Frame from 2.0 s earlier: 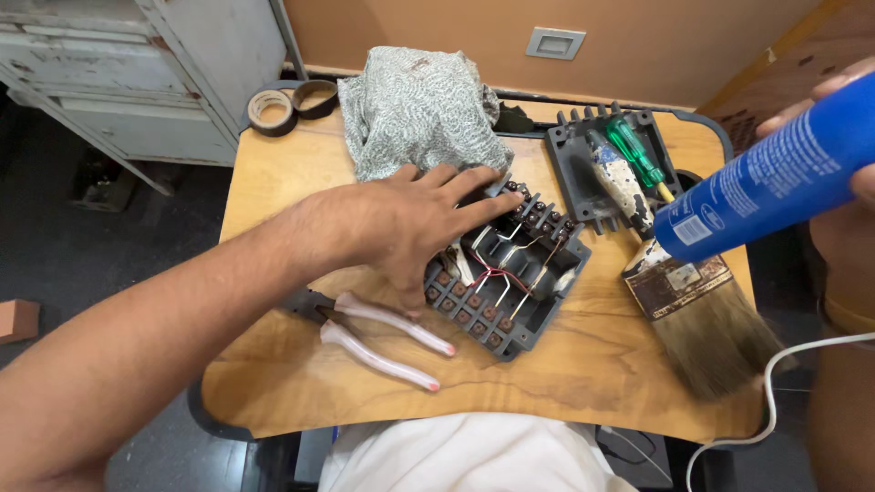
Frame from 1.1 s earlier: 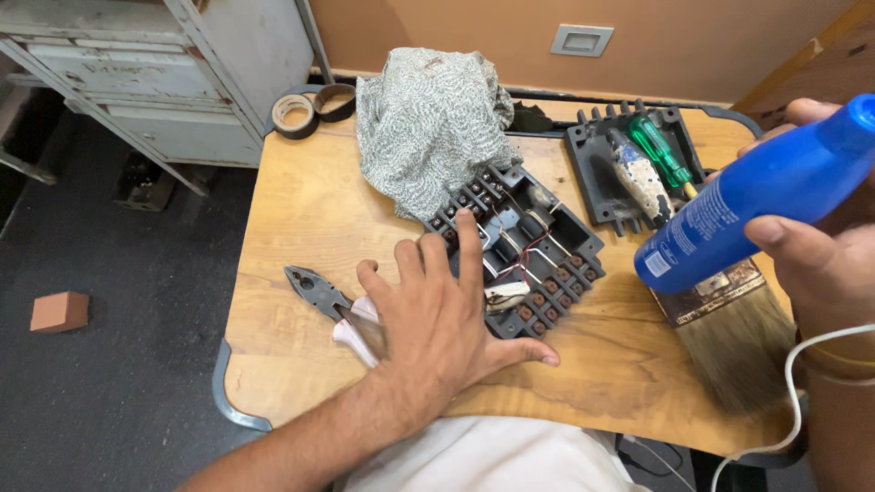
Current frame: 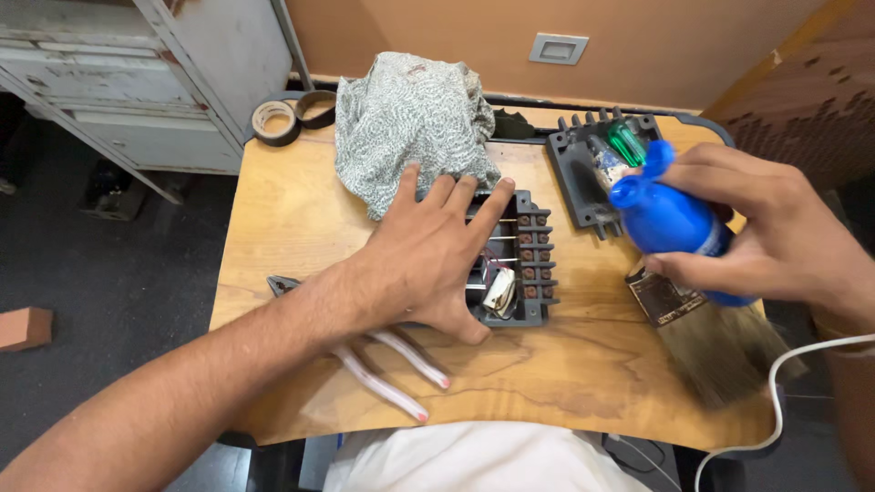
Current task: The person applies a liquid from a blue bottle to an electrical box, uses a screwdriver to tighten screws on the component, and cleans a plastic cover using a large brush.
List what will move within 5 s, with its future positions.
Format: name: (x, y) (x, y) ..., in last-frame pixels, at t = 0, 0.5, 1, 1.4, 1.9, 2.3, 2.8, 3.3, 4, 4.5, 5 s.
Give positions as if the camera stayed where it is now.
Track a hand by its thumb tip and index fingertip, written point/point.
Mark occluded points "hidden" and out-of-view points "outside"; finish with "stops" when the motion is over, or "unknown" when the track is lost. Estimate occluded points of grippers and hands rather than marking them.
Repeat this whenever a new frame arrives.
blue plastic bottle: (680, 230) (623, 215) (611, 223) (609, 227) (606, 223) (602, 222) (627, 220) (625, 221) (617, 230) (610, 230) (627, 236)
left hand: (474, 337)/(497, 179) (475, 338)/(481, 179) (475, 335)/(475, 176) (479, 334)/(472, 175) stops
right hand: (656, 266)/(660, 190) (600, 255)/(571, 183) (587, 254)/(557, 191) (593, 257)/(557, 192) (593, 253)/(557, 191) (591, 250)/(555, 191) (606, 253)/(576, 190) (609, 253)/(575, 193) (608, 263)/(566, 201) (602, 263)/(559, 202) (619, 271)/(576, 206)

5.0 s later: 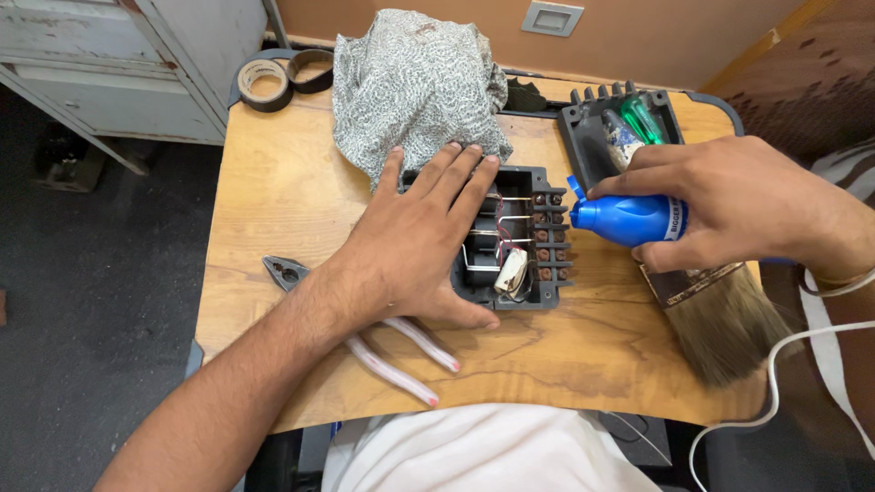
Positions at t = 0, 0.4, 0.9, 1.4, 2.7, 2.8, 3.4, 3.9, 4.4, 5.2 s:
blue plastic bottle: (654, 221) (653, 220) (662, 221) (634, 234) (653, 231) (656, 232) (641, 248) (656, 247) (652, 253) (639, 273)
right hand: (644, 259)/(598, 188) (645, 254)/(597, 186) (647, 258)/(600, 182) (633, 266)/(582, 195) (654, 266)/(604, 194) (653, 266)/(600, 193) (643, 284)/(593, 214) (661, 283)/(603, 209) (658, 289)/(605, 217) (652, 306)/(587, 231)

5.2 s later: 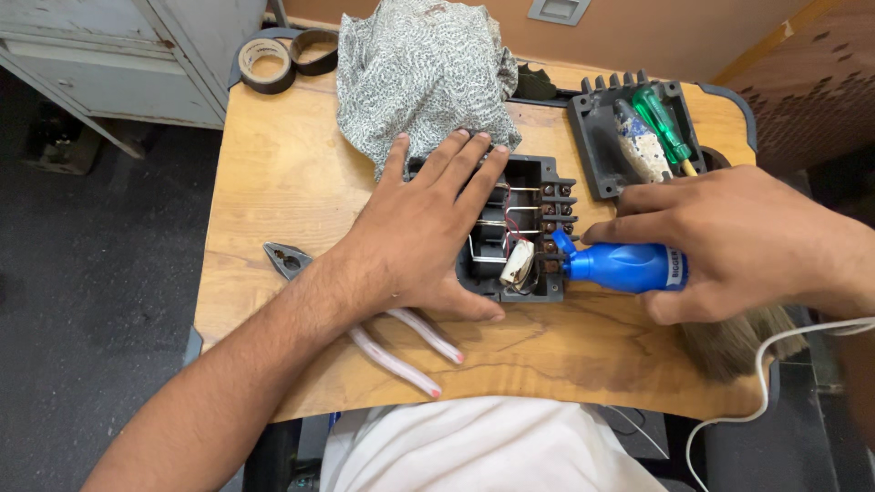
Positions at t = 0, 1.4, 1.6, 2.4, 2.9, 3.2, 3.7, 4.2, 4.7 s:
blue plastic bottle: (645, 268) (661, 268) (661, 269) (666, 256) (779, 113) (664, 34) outside outside (242, 66)
open dark grey electrical box: (498, 228) (499, 229) (499, 230) (497, 231) (489, 248) stops
left hand: (495, 313)/(496, 144) (495, 315)/(492, 146) (496, 316)/(493, 146) (494, 319)/(498, 144) (491, 228)/(457, 31) (569, 219)/(582, 43) (523, 123)/outside (477, 102)/outside (304, 142)/(240, 87)
right hand: (658, 302)/(594, 225) (675, 299)/(614, 226) (678, 302)/(621, 229) (684, 289)/(616, 213) (757, 174)/(734, 91) (756, 26)/outside (607, 7)/outside (555, 14)/outside (674, 141)/(691, 108)

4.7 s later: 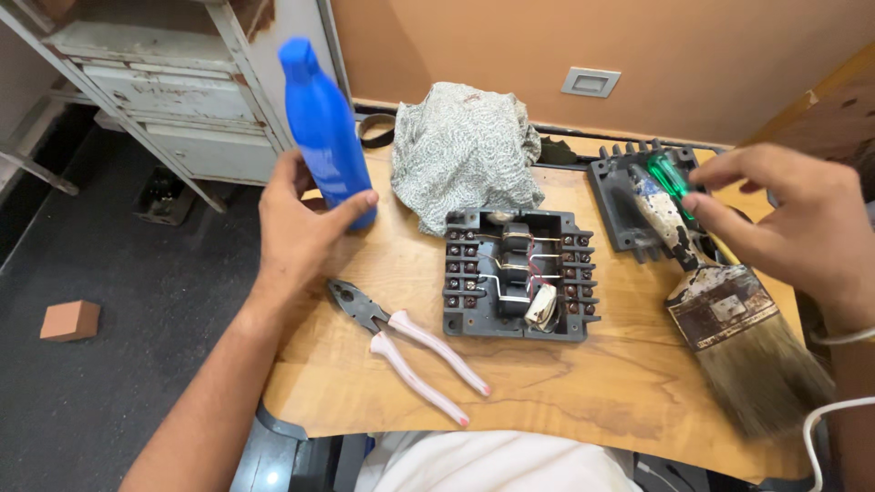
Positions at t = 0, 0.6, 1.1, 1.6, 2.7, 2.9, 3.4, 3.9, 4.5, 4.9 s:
blue plastic bottle: (330, 139) (340, 160) stops
green-handled screwdriver: (686, 202) (686, 202) (686, 202) (686, 202) (686, 202) (686, 202) (716, 201) outside (608, 155) (596, 170)
small white piece: (500, 216) (495, 215) hidden hidden (510, 216) (447, 232) (415, 242) (410, 251) (425, 240) (430, 225)
left hand: (371, 195)/(326, 155) (435, 306)/(404, 243) (488, 355)/(470, 210) (487, 358)/(470, 202) (498, 224)/(501, 213) (422, 244)/(428, 227) (409, 257)/(381, 264) (409, 258)/(383, 269) (430, 247)/(401, 262) (408, 264)/(420, 230)
right hand: (683, 194)/(696, 167) (507, 214)/(512, 205) (501, 214)/(507, 207) (508, 213)/(521, 205) (677, 153)/(663, 155) (788, 146)/(791, 152) (698, 219)/(710, 202) (853, 100)/(831, 91) (576, 176)/(604, 134) (567, 187)/(592, 150)

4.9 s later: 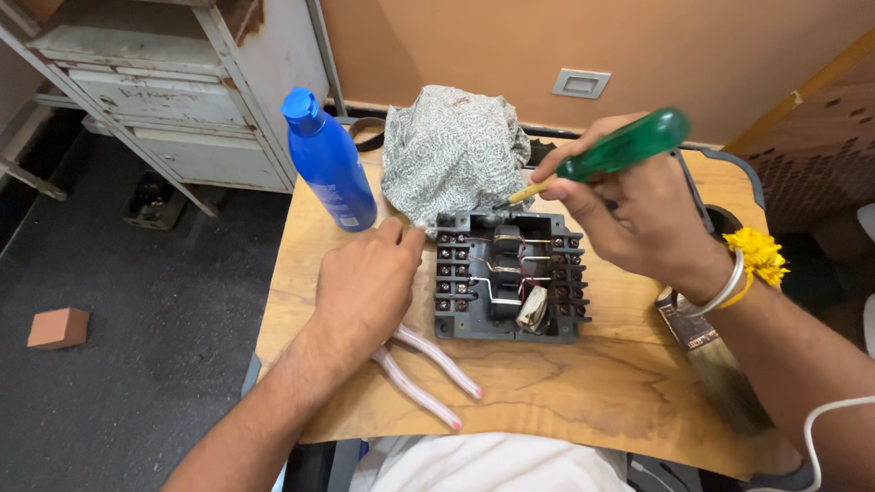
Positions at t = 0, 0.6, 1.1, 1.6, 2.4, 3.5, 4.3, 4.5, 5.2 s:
green-handled screwdriver: (581, 167) (582, 169) (542, 189) (543, 195) (544, 165) (516, 167) (516, 154) (524, 146) (514, 140)
small white piece: (421, 225) (428, 228) (427, 245) (444, 235) hidden hidden hidden hidden hidden
left hand: (400, 265)/(412, 231) (405, 261)/(418, 243) (433, 257)/(410, 251) (436, 240)/(421, 241) (506, 213)/(503, 202) (519, 199)/(510, 180) (514, 196)/(504, 186) (519, 198)/(505, 178) (514, 179)/(502, 166)
right hand: (555, 186)/(579, 148) (561, 188)/(586, 147) (523, 211)/(534, 172) (504, 206)/(556, 186) (481, 182)/(529, 169) (502, 152)/(535, 71) (503, 156)/(525, 97) (502, 135)/(553, 59) (521, 115)/(525, 57)

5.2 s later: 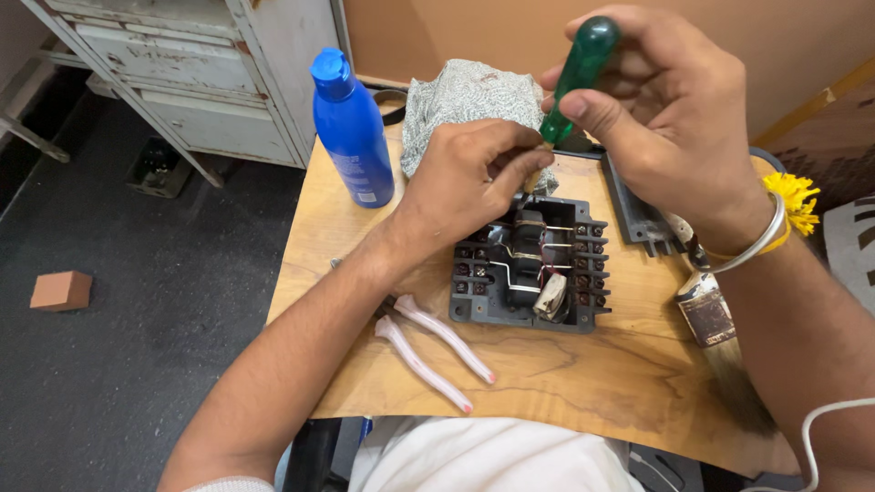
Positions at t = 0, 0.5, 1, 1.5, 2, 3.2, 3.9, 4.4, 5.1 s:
green-handled screwdriver: (559, 120) (589, 121) (613, 129) (614, 130) (607, 131) (562, 124) (579, 121) (536, 159) (745, 103)
left hand: (548, 164)/(536, 150) (522, 119)/(524, 86) (516, 82)/(540, 80) (536, 50)/(523, 56) (532, 40)/(497, 58) (563, 180)/(539, 162) (570, 166)/(552, 153) (539, 171)/(535, 157) (548, 189)/(543, 181)
right hand: (569, 95)/(580, 32) (608, 100)/(624, 41) (640, 108)/(664, 43) (634, 107)/(658, 48) (624, 110)/(659, 55) (534, 119)/(571, 64) (580, 108)/(609, 41) (490, 177)/(514, 111) (819, 51)/(783, 61)

